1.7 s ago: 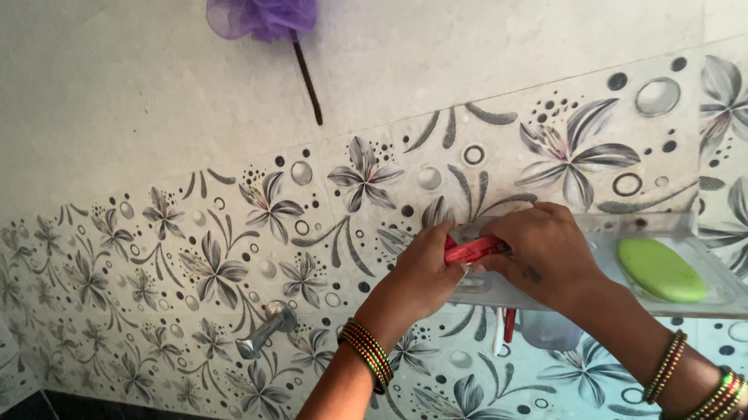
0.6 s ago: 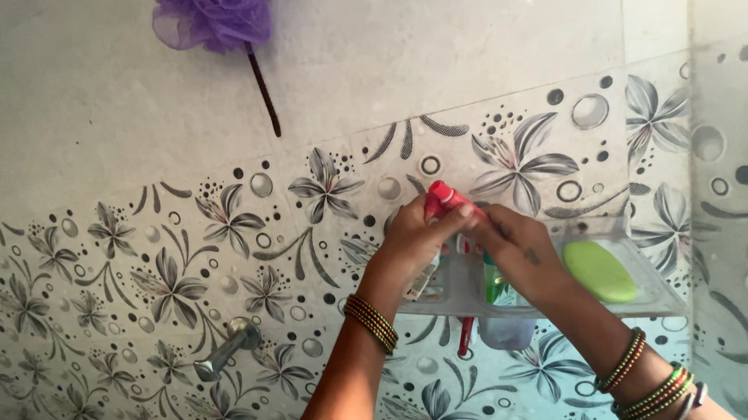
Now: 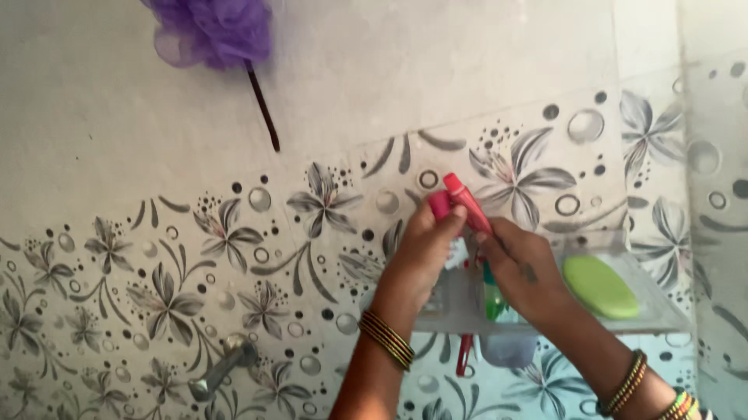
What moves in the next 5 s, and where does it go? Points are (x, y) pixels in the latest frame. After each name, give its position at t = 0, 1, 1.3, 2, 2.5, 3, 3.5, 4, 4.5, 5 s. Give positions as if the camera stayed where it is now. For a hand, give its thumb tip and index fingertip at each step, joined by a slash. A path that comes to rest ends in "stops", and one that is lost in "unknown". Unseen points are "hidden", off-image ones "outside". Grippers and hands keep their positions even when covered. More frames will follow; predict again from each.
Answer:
red toothpaste tube: (470, 207) (417, 245) (425, 266) (407, 248) (412, 243) (424, 253) (426, 257) (426, 259) (432, 260) (429, 247)
tube with pink cap: (439, 207) (391, 221) (409, 234) (385, 229) (390, 225) (404, 227) (408, 230) (407, 230) (413, 230) (410, 225)
small white tube with teal cap: (417, 285) (417, 285) (417, 285) (417, 285) (417, 285) (417, 285) (424, 288) (431, 291) (437, 293) (456, 277)
left hand: (459, 208)/(466, 204) (413, 209)/(414, 217) (430, 236)/(413, 246) (398, 224)/(406, 225) (405, 215)/(414, 224) (416, 226)/(417, 228) (422, 227)/(423, 229) (423, 229)/(420, 235) (430, 229)/(422, 230) (419, 228)/(408, 222)
right hand: (480, 235)/(473, 236) (461, 248)/(465, 260) (459, 251)/(465, 259) (457, 251)/(454, 279) (443, 274)/(436, 262) (421, 308)/(418, 286) (408, 331)/(412, 298) (424, 328)/(438, 313) (469, 304)/(450, 292) (481, 270)/(473, 261)

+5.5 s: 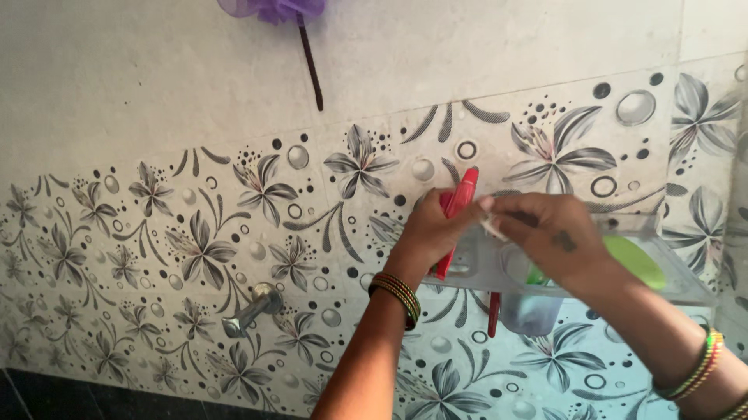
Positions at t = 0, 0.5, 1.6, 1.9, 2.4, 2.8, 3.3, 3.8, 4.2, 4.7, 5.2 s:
red toothpaste tube: (457, 219) (448, 236) (454, 251) (454, 252) (449, 253) (452, 253) (449, 255) (440, 252) (435, 250) (441, 250) (446, 241)
tube with pink cap: (446, 201) (439, 199) (449, 207) (449, 208) (448, 209) (449, 209) (451, 208) (437, 206) (422, 206) (428, 210) hidden
small white tube with teal cap: (492, 225) (475, 245) (467, 251) stops
green face wash tube with teal cap: (535, 275) hidden (516, 258) (520, 259) (524, 260) (523, 264) hidden hidden hidden hidden hidden
left hand: (487, 201)/(457, 201) (472, 206)/(462, 200) (474, 233)/(445, 199) (476, 232)/(448, 199) (474, 231)/(446, 197) (475, 231)/(449, 200) (469, 233)/(450, 201) (453, 213)/(439, 193) (441, 213)/(430, 197) (446, 215)/(431, 200) (424, 197)/(437, 198)
right hand: (496, 224)/(492, 208) (482, 242)/(476, 233) (520, 260)/(499, 230) (515, 254)/(505, 231) (495, 267)/(502, 249) (509, 260)/(502, 232) (514, 261)/(491, 231) (476, 287)/(481, 269) (449, 286)/(459, 235) (445, 296)/(446, 253) (450, 288)/(453, 255)

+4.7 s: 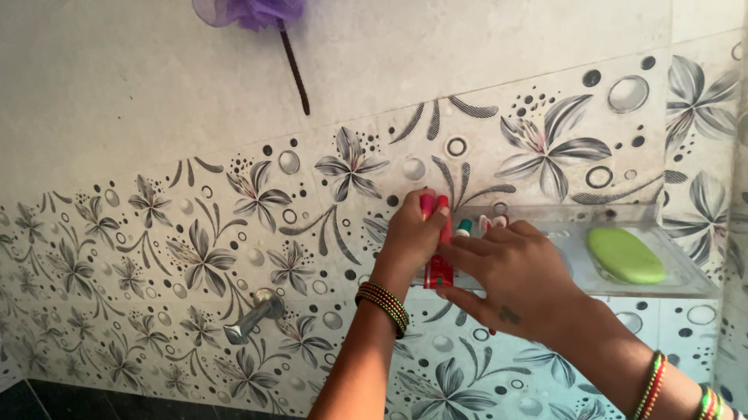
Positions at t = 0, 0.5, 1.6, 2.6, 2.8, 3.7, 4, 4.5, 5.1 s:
red toothpaste tube: (442, 244) (444, 235) (458, 230) (444, 271) (448, 262) (462, 221) (460, 218) (463, 227) (456, 217)
left hand: (444, 208)/(429, 194) (421, 191)/(435, 191) (471, 219)/(456, 231) (435, 218)/(447, 192) (440, 223)/(436, 177) (441, 211)/(445, 218) (451, 218)/(449, 214) (453, 221)/(437, 196) (463, 227)/(455, 205)
right hand: (443, 291)/(443, 248) (449, 283)/(451, 249) (454, 290)/(466, 267) (454, 287)/(446, 262) (458, 289)/(445, 270) (462, 272)/(457, 260) (468, 270)/(453, 258) (470, 280)/(456, 268) (473, 275)/(463, 263)

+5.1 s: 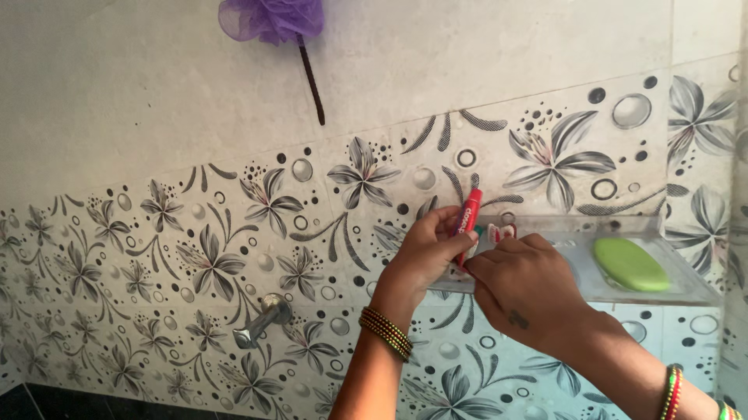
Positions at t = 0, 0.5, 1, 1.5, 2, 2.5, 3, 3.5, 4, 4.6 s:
red toothpaste tube: (466, 226) (453, 227) (467, 225) (463, 232) (463, 226) (452, 229) (444, 211) (450, 222) (454, 201) (453, 197)
left hand: (472, 236)/(464, 215) (469, 219)/(452, 209) (461, 216)/(460, 225) (447, 256)/(438, 234) (457, 241)/(445, 255) (449, 250)/(435, 206) (457, 248)/(445, 207) (464, 251)/(436, 206) (476, 244)/(436, 187) (461, 242)/(439, 185)
right hand: (483, 283)/(473, 271) (479, 283)/(479, 277) (484, 284)/(474, 273) (478, 286)/(469, 271) (477, 279)/(473, 273) (476, 287)/(477, 284) (479, 274)/(470, 272) (483, 293)/(472, 281) (480, 294)/(478, 285) (512, 285)/(488, 277)

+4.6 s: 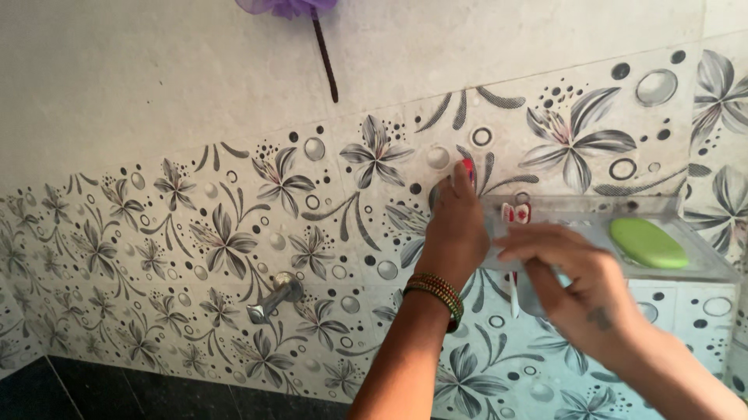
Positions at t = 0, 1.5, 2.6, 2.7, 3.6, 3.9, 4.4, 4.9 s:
dark red toothbrush: (522, 215) (522, 215) (522, 215) (522, 215) (518, 207) (508, 238) (494, 278) (517, 277)
left hand: (477, 222)/(455, 163) (476, 217)/(473, 166) (493, 226)/(488, 185) (488, 228)/(484, 189) (486, 222)/(487, 206) stops
right hand: (531, 264)/(507, 256) (625, 236)/(610, 220) (597, 217)/(590, 210) (565, 233)/(562, 225) (544, 212)/(525, 207) (522, 208)/(508, 208) (510, 207)/(514, 204) (528, 204)/(515, 203)

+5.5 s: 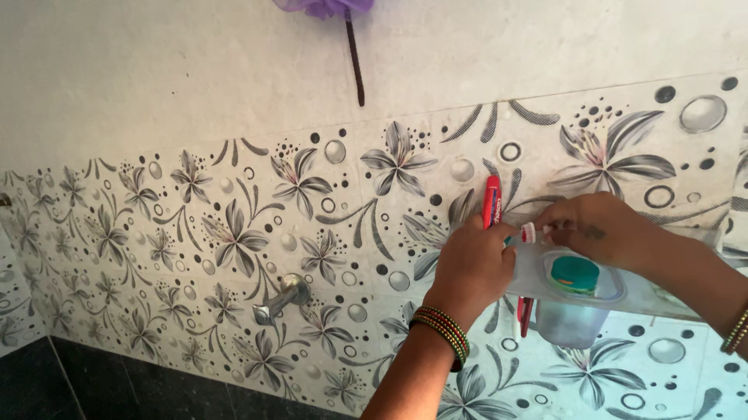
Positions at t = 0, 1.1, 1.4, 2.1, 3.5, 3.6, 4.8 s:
red toothpaste tube: (492, 205) (491, 208) (490, 210) (493, 210) (486, 220) (492, 225) (507, 241)
green face wash tube with teal cap: (574, 276) (574, 276) (573, 284) (586, 274) (584, 279) (585, 276) (601, 260)
dark red toothbrush: (526, 314) (533, 329) stops
left hand: (512, 250)/(511, 234) (510, 254)/(512, 236) (508, 254)/(511, 236) (511, 255)/(513, 240) (496, 242)/(461, 177) (499, 245)/(460, 181) (493, 241)/(492, 209)
right hand: (553, 238)/(542, 232) (529, 230)/(517, 230) (567, 267)/(564, 271) (587, 238)/(590, 247) (579, 277)/(578, 238) (584, 269)/(585, 233) (514, 253)/(504, 218)

